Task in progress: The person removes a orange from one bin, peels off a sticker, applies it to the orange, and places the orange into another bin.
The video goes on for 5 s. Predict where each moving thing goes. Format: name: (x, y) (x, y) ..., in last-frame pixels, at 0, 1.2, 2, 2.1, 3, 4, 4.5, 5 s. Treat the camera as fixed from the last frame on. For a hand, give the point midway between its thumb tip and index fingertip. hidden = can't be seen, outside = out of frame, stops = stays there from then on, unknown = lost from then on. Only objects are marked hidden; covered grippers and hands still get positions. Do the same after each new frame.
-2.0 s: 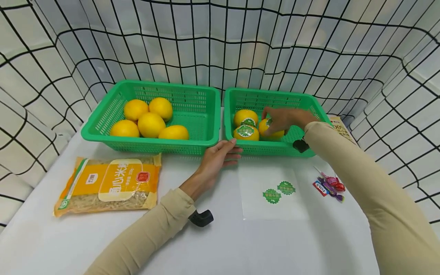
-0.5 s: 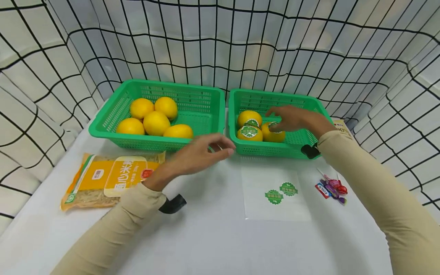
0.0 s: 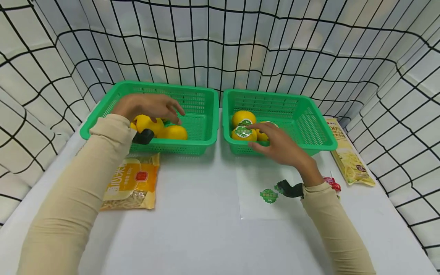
orange: (173, 134) (188, 122) (212, 196) (212, 195) (214, 187) (216, 183) stops
round green sticker: (269, 196) (269, 196) (269, 196) (269, 196) (268, 196) (252, 181) (218, 182) (220, 180)
left hand: (177, 120) (187, 119) (209, 195) (208, 195) (206, 186) (203, 183) stops
right hand: (240, 137) (251, 138) (258, 142) (258, 156) (261, 195) (249, 180) (214, 178) (214, 177)

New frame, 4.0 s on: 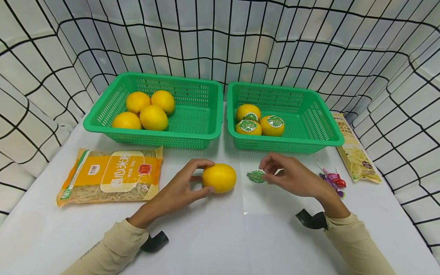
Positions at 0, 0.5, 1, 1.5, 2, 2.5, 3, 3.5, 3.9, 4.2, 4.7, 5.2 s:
orange: (219, 178) (218, 177) (219, 176) (217, 175) (218, 173) (218, 174) (218, 175) (258, 153) (280, 123) (275, 130) (274, 131) (281, 133)
round green sticker: (256, 176) (222, 176) (223, 175) (219, 172) (220, 168) (221, 169) (219, 170) (262, 146) (285, 114) (276, 126) (275, 128) (280, 129)
left hand: (206, 177) (206, 176) (208, 176) (208, 172) (205, 172) (205, 172) (204, 172) (222, 159) (234, 142) (233, 141) (232, 140) (233, 147)
right hand: (253, 175) (218, 172) (218, 172) (214, 177) (220, 173) (222, 172) (207, 176) (244, 151) (267, 122) (261, 129) (264, 131) (263, 127)

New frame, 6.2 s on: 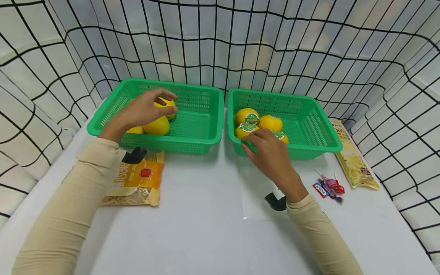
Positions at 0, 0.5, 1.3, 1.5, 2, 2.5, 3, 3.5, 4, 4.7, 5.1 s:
orange: (156, 125) (156, 124) (164, 114) (175, 111) (210, 191) (218, 186) stops
round green sticker: (286, 188) (286, 188) (286, 188) (286, 188) (286, 188) (286, 188) (285, 185) (286, 186) (287, 184) (226, 181) (222, 180)
left hand: (170, 105) (159, 116) (168, 113) (177, 110) (210, 189) (215, 184) (210, 184) (211, 183) (210, 183) (208, 181) (207, 181)
right hand: (234, 144) (235, 144) (235, 144) (237, 144) (241, 145) (244, 145) (274, 183) (276, 186) (276, 183) (222, 174) (215, 174)

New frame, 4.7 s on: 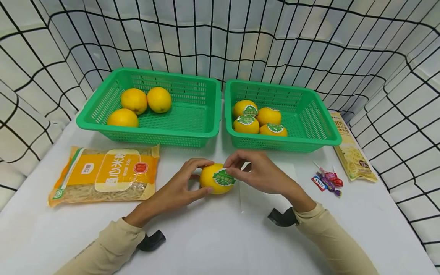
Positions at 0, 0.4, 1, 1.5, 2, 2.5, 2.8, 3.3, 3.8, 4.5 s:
round green sticker: (224, 178) (220, 176) (221, 174) (217, 172) (216, 172) (217, 175) (219, 175) stops
left hand: (205, 177) (204, 177) (204, 176) (204, 174) (204, 174) (203, 175) (204, 175) (206, 172) (205, 173) (202, 168)
right hand: (220, 170) (213, 170) (210, 174) (214, 175) (213, 177) (214, 182) (214, 181) (218, 180) (219, 176) (206, 180)

